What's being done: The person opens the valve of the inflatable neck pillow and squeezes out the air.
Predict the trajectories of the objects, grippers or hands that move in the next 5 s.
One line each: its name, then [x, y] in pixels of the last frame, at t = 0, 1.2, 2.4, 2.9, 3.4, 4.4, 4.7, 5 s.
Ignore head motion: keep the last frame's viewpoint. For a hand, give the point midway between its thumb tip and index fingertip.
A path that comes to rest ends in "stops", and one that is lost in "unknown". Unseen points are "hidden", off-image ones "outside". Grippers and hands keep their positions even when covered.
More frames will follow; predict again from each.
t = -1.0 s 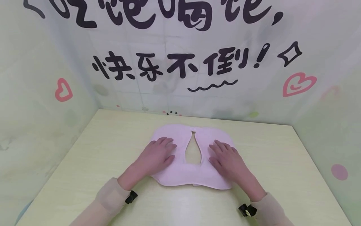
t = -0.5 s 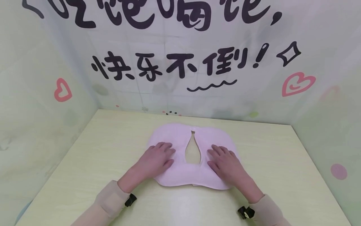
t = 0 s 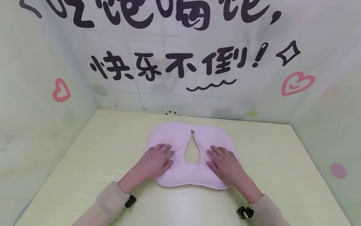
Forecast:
left hand: [168, 157] [169, 164] [175, 168] [180, 178] [179, 181] [181, 137] stops
right hand: [203, 157] [205, 163] [200, 171] [192, 183] [192, 186] [199, 134] [195, 135] [193, 137]

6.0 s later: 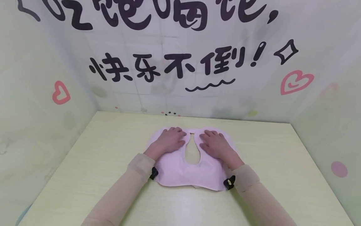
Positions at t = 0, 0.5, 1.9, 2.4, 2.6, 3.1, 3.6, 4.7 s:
left hand: [180, 137] [173, 135] [172, 143] [174, 152] [175, 152] [174, 152] [173, 158] [171, 165]
right hand: [195, 139] [200, 138] [200, 143] [198, 150] [199, 150] [200, 151] [201, 156] [198, 161]

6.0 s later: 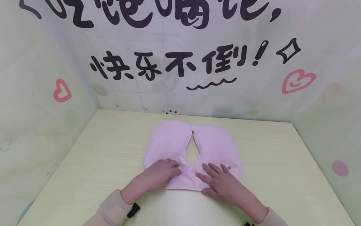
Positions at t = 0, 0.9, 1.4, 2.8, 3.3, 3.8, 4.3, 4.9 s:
left hand: [171, 173] [170, 173] [170, 167] [183, 137] [183, 137] [178, 133] [177, 136] [177, 136]
right hand: [195, 182] [203, 172] [203, 167] [192, 138] [193, 139] [197, 135] [199, 139] [200, 138]

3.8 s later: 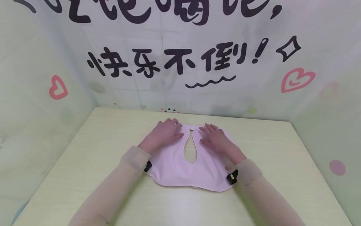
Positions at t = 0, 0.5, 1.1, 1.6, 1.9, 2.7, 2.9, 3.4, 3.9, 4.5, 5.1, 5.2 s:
left hand: [177, 131] [175, 134] [176, 134] [176, 138] [176, 143] [172, 140] [172, 141] [170, 158] [169, 161] [167, 163] [177, 181] [178, 182]
right hand: [196, 134] [198, 137] [198, 137] [198, 142] [198, 146] [199, 145] [199, 149] [198, 159] [198, 160] [198, 159] [191, 187] [190, 189]

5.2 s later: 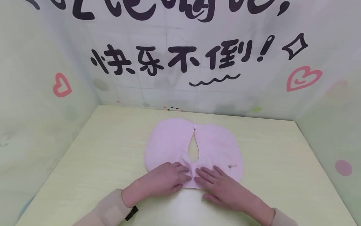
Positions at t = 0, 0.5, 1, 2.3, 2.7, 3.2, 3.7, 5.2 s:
left hand: [182, 181] [182, 184] [182, 156] [184, 134] [180, 133] [175, 138] [175, 139] [176, 169]
right hand: [194, 188] [191, 191] [196, 161] [196, 137] [202, 138] [200, 144] [201, 144] [204, 167]

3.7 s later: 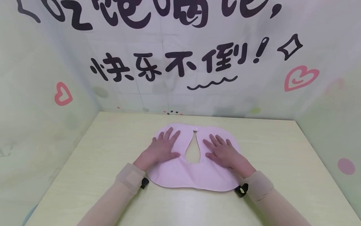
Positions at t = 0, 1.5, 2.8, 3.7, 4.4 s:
left hand: [175, 142] [176, 172] [171, 155] [154, 126] [155, 128]
right hand: [201, 147] [204, 169] [208, 164] [226, 133] [230, 135]

